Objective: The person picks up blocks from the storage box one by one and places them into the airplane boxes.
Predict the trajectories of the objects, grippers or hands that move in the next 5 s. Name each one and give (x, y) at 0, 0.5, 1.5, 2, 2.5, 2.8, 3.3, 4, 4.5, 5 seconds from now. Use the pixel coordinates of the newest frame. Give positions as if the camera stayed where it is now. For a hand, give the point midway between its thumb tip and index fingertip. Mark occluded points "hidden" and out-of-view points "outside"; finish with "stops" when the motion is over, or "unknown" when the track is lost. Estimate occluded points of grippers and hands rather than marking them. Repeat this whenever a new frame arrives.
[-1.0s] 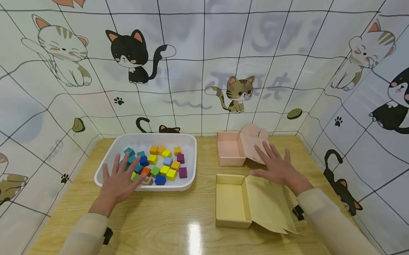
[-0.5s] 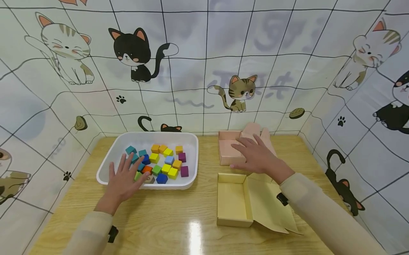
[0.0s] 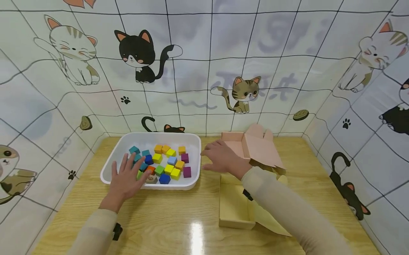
purple cube block: (187, 171) (187, 171) (189, 170) (193, 157) (225, 138) (229, 138) (225, 141) stops
left hand: (149, 165) (136, 160) (138, 161) unknown
right hand: (204, 162) (189, 169) (192, 172) (198, 156) (228, 139) (233, 139) (230, 140) (228, 141) (227, 138) (209, 145)

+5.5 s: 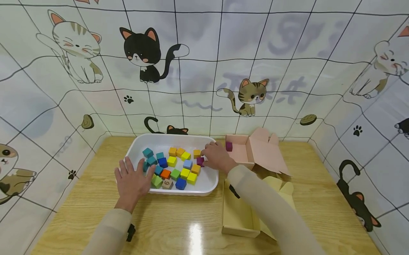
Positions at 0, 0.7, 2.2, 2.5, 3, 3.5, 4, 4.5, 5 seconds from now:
purple cube block: (200, 161) (201, 161) (239, 144) (236, 146) stops
right hand: (204, 161) (204, 161) (244, 144) (240, 146) (239, 146) (240, 143) (219, 144) (203, 164) (200, 169)

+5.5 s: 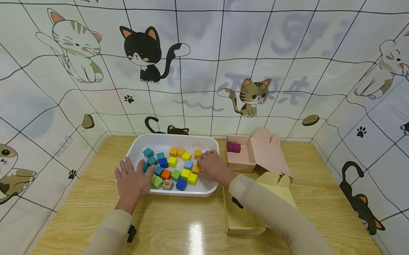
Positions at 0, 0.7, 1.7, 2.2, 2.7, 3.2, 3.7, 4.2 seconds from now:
orange cube block: (196, 169) (197, 167) (239, 141) (243, 144) (243, 147) stops
right hand: (200, 170) (202, 168) (244, 141) (250, 144) (248, 146) (249, 145) (238, 141) (209, 160)

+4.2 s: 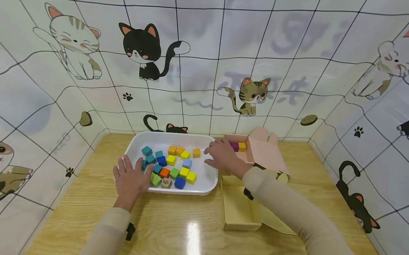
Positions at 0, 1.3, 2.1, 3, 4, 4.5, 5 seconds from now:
yellow cube block: (191, 177) (191, 176) (209, 153) (234, 145) (229, 151) stops
right hand: (207, 158) (195, 178) (213, 153) (234, 144) (232, 154) stops

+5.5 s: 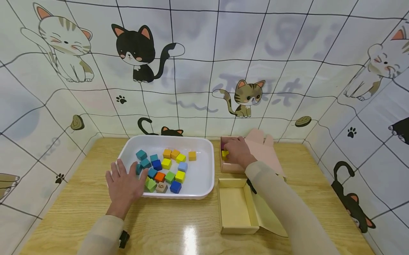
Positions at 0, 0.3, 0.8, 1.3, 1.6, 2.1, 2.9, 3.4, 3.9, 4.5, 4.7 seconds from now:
yellow cube block: (180, 176) (180, 176) (180, 176) (180, 176) (180, 176) (180, 177) (184, 167) (210, 146) (233, 146) (234, 156) (234, 156)
right hand: (228, 155) (227, 155) (224, 148) (195, 165) (185, 173) (183, 177) (187, 168) (213, 148) (237, 148) (229, 150) (230, 149)

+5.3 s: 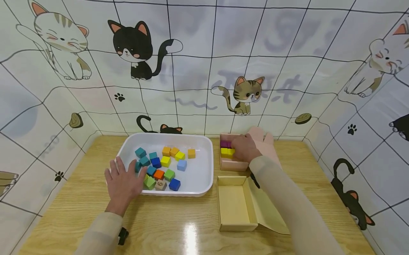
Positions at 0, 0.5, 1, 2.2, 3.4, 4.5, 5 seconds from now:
light blue cube block: (182, 165) (182, 165) (182, 165) (181, 165) (239, 141) (239, 153) (238, 153)
right hand: (230, 147) (229, 147) (204, 150) (186, 166) (243, 142) (241, 155) (243, 155)

